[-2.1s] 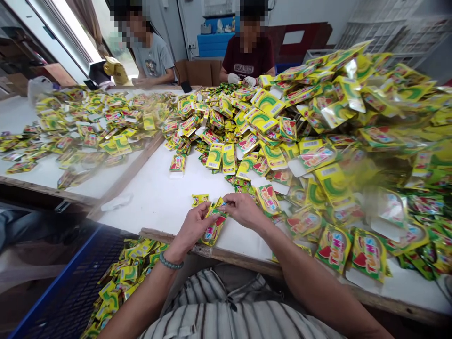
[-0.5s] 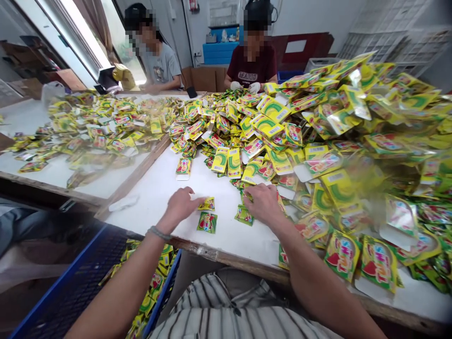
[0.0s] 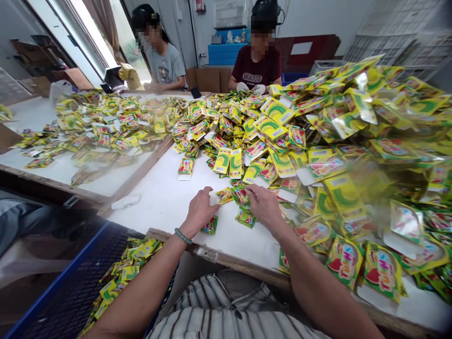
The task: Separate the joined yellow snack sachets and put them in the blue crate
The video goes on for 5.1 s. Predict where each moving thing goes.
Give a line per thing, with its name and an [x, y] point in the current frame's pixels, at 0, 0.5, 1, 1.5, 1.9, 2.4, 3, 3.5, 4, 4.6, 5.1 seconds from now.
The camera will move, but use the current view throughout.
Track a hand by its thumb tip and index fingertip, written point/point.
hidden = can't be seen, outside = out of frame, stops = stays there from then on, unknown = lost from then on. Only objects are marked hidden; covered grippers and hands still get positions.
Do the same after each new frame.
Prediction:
small yellow sachet: [224, 196] [221, 195] [222, 206] [230, 213] [254, 189] hidden hidden hidden hidden hidden hidden
small green sachet: [240, 196] [237, 201] [234, 206] [238, 213] [262, 184] [281, 179] [277, 179] [252, 194] [243, 192] hidden hidden
yellow watermelon snack box: [280, 209] [280, 209] [280, 209] [280, 209] [280, 209] [275, 198] [264, 203] [248, 216] [239, 214] [227, 215] hidden
left hand: [218, 203]/[214, 192] [225, 193]/[223, 194] [229, 200]/[226, 204] [241, 215]/[236, 205] [254, 200]/[242, 189] [278, 209]/[268, 219] [255, 200]/[248, 195] [241, 204]/[237, 203] [238, 202]/[234, 198] [230, 203]/[226, 200] [211, 184]/[204, 189]

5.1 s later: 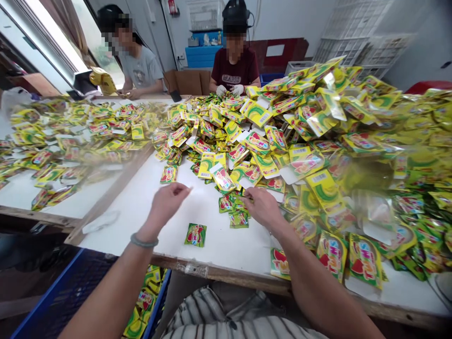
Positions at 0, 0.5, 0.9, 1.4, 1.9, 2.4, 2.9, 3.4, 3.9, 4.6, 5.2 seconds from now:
green watermelon sachet: [196, 234] [204, 244] [214, 232] stops
bunch of small yellow sachets: hidden hidden hidden hidden hidden [222, 134] [214, 138] [227, 230] [225, 236] [237, 239] [237, 239]
left hand: [196, 193]/[189, 198] [204, 238]/[198, 231] [213, 217]/[211, 211] [190, 163]/[194, 155] [201, 170]/[203, 171] [220, 155]/[225, 137] [208, 144]/[206, 146] [222, 221]/[216, 231] [216, 227]/[209, 231] unknown
right hand: [243, 199]/[243, 197] [252, 198]/[247, 194] [248, 194]/[246, 196] [242, 195]/[242, 200] [245, 192]/[245, 198] [245, 195]/[243, 200] [247, 189]/[244, 191] [225, 216]/[228, 217] [226, 215]/[226, 212] [246, 191]/[255, 201] [233, 204]/[230, 207]

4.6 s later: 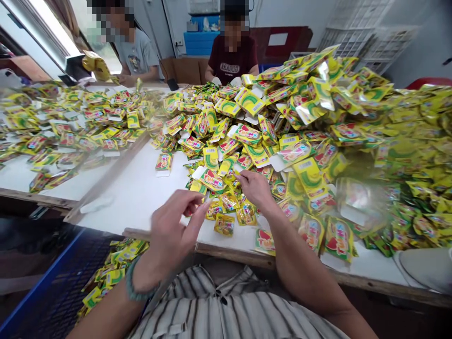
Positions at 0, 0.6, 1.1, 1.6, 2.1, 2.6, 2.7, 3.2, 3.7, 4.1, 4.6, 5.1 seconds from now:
green watermelon sachet: [204, 213] [204, 213] [199, 212] [195, 212] [201, 211] hidden hidden hidden hidden hidden hidden hidden
yellow watermelon snack box: [210, 179] [210, 179] [210, 179] [210, 179] [210, 179] [215, 170] [222, 174] [216, 187] [208, 195] [212, 203] [212, 204] [207, 211]
small yellow sachet: hidden [218, 196] [205, 200] [213, 197] [210, 207] [231, 181] [230, 183] [236, 173] [241, 172] [231, 180] [227, 185] [221, 191]
right hand: [236, 176]/[244, 186] [223, 189]/[221, 192] [206, 191]/[209, 197] [216, 197]/[213, 194] [209, 205]/[205, 205] [228, 181]/[228, 180] [225, 183]/[224, 181] [230, 174]/[230, 174] [235, 172]/[235, 170] [229, 180]/[227, 178] [226, 186]/[223, 183] [218, 189]/[220, 185]

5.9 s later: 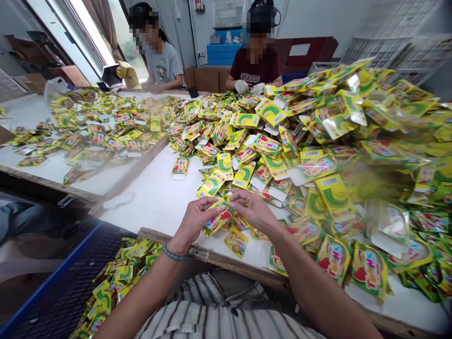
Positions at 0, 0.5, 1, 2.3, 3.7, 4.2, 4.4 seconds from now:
yellow snack box with barcode: [210, 186] [210, 186] [210, 186] [210, 186] [214, 184] [220, 203] [219, 211]
small green and yellow sachets: hidden hidden [239, 214] [225, 196] [250, 183] [249, 183] [240, 190]
left hand: [225, 210]/[220, 203] [231, 214]/[232, 208] [181, 171]/[174, 171] [218, 196]/[208, 196] [216, 195]/[209, 179] [226, 213]/[226, 199] [223, 209]/[224, 198]
right hand: [228, 202]/[230, 205] [230, 201]/[227, 203] [238, 209]/[245, 210] [229, 193]/[233, 197] [247, 184]/[251, 187] [248, 184]/[251, 185] [241, 191]/[244, 191]

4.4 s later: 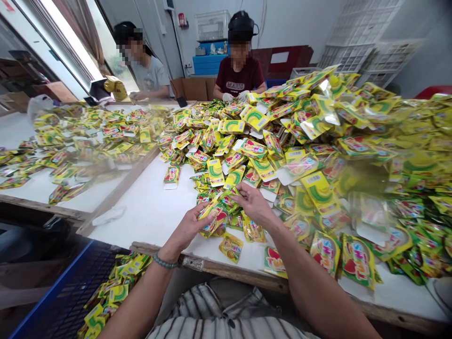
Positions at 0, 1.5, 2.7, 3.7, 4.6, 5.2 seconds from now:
yellow snack box with barcode: [215, 172] [215, 172] [215, 172] [215, 172] [215, 172] [221, 182]
small yellow sachet: [217, 227] [217, 227] [219, 215] [205, 218] hidden hidden
small green sachet: hidden hidden hidden [226, 208] [239, 191] [256, 181]
left hand: [216, 215]/[217, 204] [192, 188]/[184, 193] [225, 214]/[215, 205] [208, 212]/[202, 212] [212, 179]/[213, 168] [222, 187]/[218, 182]
right hand: [232, 195]/[235, 196] [244, 201]/[245, 204] [223, 203]/[223, 205] [230, 214]/[225, 213] [234, 191]/[234, 189] [251, 179]/[251, 175]

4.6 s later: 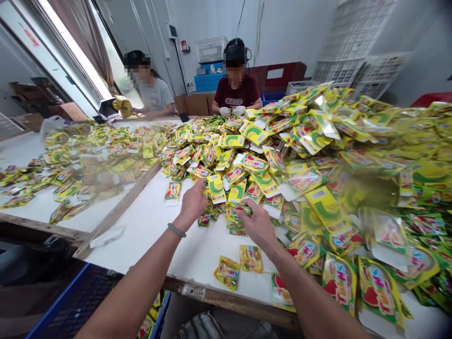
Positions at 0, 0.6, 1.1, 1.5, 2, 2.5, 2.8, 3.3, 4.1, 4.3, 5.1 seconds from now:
yellow snack box with barcode: [217, 188] [221, 199] [216, 239] [216, 241] [214, 247] hidden hidden hidden hidden hidden hidden
small green sachet: [241, 209] [258, 199] [237, 221] [229, 220] hidden hidden hidden hidden hidden hidden hidden
green watermelon sachet: [204, 218] [204, 218] [204, 218] [204, 218] [204, 218] [204, 218] [207, 220] [212, 230] stops
yellow watermelon snack box: [234, 175] [234, 175] [234, 175] [234, 175] [234, 175] [234, 175] [234, 175] [234, 175] [226, 198] stops
left hand: [213, 196]/[213, 185] [223, 205]/[219, 199] [224, 235]/[219, 231] [224, 236]/[222, 225] [224, 238]/[222, 234] [188, 199]/[181, 201] [210, 223]/[202, 224] [203, 199]/[206, 200] [205, 204]/[207, 200] [202, 200]/[206, 200] [216, 213]/[210, 218]
right hand: [235, 209]/[235, 207] [252, 196]/[252, 192] [233, 224]/[229, 221] [228, 221]/[230, 216] [221, 230]/[217, 217] [235, 217]/[233, 213] [239, 219]/[236, 212] [244, 215]/[243, 217] [243, 213]/[234, 206] [241, 214]/[231, 206] [227, 225]/[233, 224]

